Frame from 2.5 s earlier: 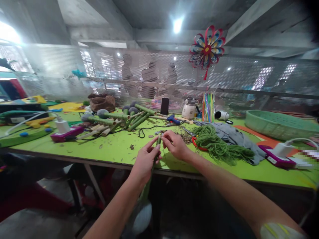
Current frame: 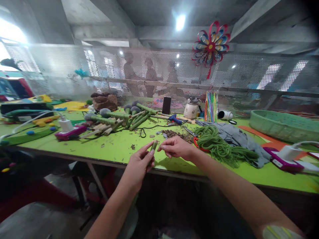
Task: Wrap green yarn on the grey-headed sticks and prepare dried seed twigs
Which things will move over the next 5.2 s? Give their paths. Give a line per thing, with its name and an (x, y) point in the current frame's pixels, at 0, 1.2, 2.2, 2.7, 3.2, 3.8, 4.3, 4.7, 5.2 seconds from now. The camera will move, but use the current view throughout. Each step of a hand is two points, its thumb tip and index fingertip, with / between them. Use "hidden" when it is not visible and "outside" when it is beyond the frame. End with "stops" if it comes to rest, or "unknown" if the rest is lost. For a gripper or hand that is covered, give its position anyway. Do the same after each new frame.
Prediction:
green yarn-wrapped stick with grey head: (141, 186) (135, 179) (132, 181) (134, 182) (136, 181) (145, 196) (141, 194) (143, 195) (139, 195)
green yarn strand: (160, 150) (163, 153) (162, 155) (164, 158) (165, 159) (165, 159) (163, 155) (163, 153) (160, 153)
left hand: (156, 150)/(155, 142) (157, 156)/(157, 146) (155, 157)/(156, 147) (157, 157)/(156, 147) (159, 157)/(156, 146) (161, 159)/(164, 167) (157, 157)/(160, 159) (157, 158)/(160, 165) (157, 158)/(156, 161)

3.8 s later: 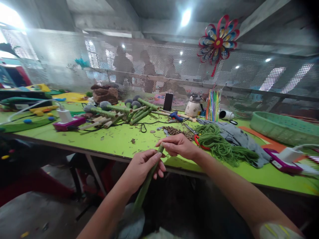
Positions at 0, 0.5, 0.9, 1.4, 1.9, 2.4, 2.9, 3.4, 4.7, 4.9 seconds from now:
green yarn-wrapped stick with grey head: (145, 189) (141, 187) (143, 189) (139, 188) (142, 190) (137, 188) (138, 190) (139, 191) (138, 194) (138, 194)
green yarn strand: (166, 153) (164, 150) (164, 148) (161, 147) (160, 147) stops
left hand: (163, 154)/(165, 162) (159, 151)/(161, 153) (158, 152)/(161, 159) (158, 153)/(156, 156) (157, 151)/(159, 157) (159, 152)/(159, 151) (151, 147)/(156, 141) (152, 148)/(154, 144) (154, 147)/(150, 145) (153, 148)/(149, 145)
right hand: (165, 147)/(156, 147) (162, 145)/(158, 143) (163, 146)/(158, 144) (162, 147)/(159, 149) (162, 147)/(161, 150) (162, 149)/(162, 152) (162, 149)/(161, 152) (162, 148)/(156, 145) (160, 151)/(154, 146) (160, 151)/(154, 146)

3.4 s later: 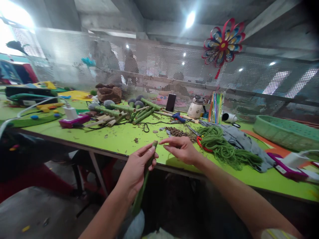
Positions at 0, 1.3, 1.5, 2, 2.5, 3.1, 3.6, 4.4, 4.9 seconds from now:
green yarn strand: (163, 146) (162, 147) (162, 147) (161, 148) (162, 148) (161, 151) (162, 150) (163, 153) (163, 154)
left hand: (156, 148)/(157, 144) (158, 147)/(153, 145) (157, 148)/(153, 145) (156, 148)/(154, 146) (158, 149)/(158, 153) (161, 153)/(159, 156) (155, 149)/(162, 153) (162, 153)/(161, 152) (162, 155)/(163, 156)
right hand: (166, 148)/(160, 144) (164, 150)/(157, 145) (164, 151)/(157, 146) (164, 152)/(157, 147) (166, 148)/(165, 152) (166, 151)/(163, 154) (166, 151)/(162, 155) (166, 153)/(164, 156) (165, 155)/(164, 158)

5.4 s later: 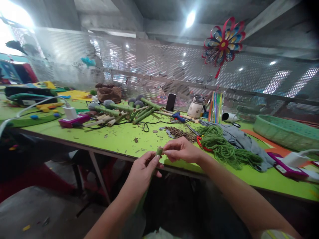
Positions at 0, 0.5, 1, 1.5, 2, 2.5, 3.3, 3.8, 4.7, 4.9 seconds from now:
green yarn-wrapped stick with grey head: (144, 193) (138, 188) (140, 192) (141, 193) (138, 189) (142, 195) (141, 196) (138, 192) (141, 196) (139, 194)
left hand: (162, 156)/(163, 159) (162, 158)/(163, 158) (157, 154)/(160, 159) (160, 156)/(159, 156) (161, 157)/(161, 156) (161, 157)/(161, 159) (161, 157)/(162, 162) (160, 156)/(161, 164) (162, 158)/(162, 159) (161, 156)/(161, 166)

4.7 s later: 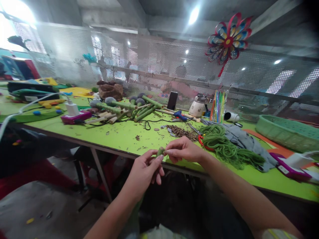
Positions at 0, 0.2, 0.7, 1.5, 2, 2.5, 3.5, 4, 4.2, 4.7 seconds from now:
left hand: (164, 156)/(163, 157) (163, 154)/(163, 164) (161, 155)/(163, 158) (158, 153)/(162, 162) (163, 155)/(164, 156) (162, 156)/(158, 156) (160, 153)/(159, 163) (162, 154)/(161, 150) (162, 154)/(164, 152) (162, 155)/(162, 150)

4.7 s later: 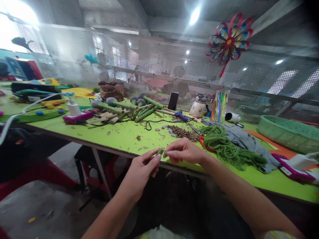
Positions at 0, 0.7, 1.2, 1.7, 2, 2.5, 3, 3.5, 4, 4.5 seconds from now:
green yarn-wrapped stick with grey head: (140, 190) (141, 194) (143, 194) (143, 193) (144, 195) (145, 196) (146, 199) (146, 203) (146, 213) (145, 218)
green yarn strand: (164, 154) (164, 154) (164, 155) (163, 154) (163, 150) (159, 154) (159, 155) (161, 157) (161, 163) (159, 166)
left hand: (163, 156)/(163, 151) (162, 155)/(162, 147) (162, 155)/(162, 149) (160, 154)/(160, 148) (158, 151)/(157, 146) (155, 152)/(154, 146) (155, 153)/(152, 148) (157, 156)/(154, 152) (157, 166)/(154, 161) (156, 170)/(153, 165)
right hand: (168, 155)/(165, 159) (168, 157)/(166, 160) (168, 158)/(165, 162) (166, 156)/(165, 161) (166, 153)/(161, 146) (160, 161)/(157, 148) (161, 161)/(158, 151) (162, 161)/(159, 155) (163, 167)/(158, 165) (162, 169)/(156, 169)

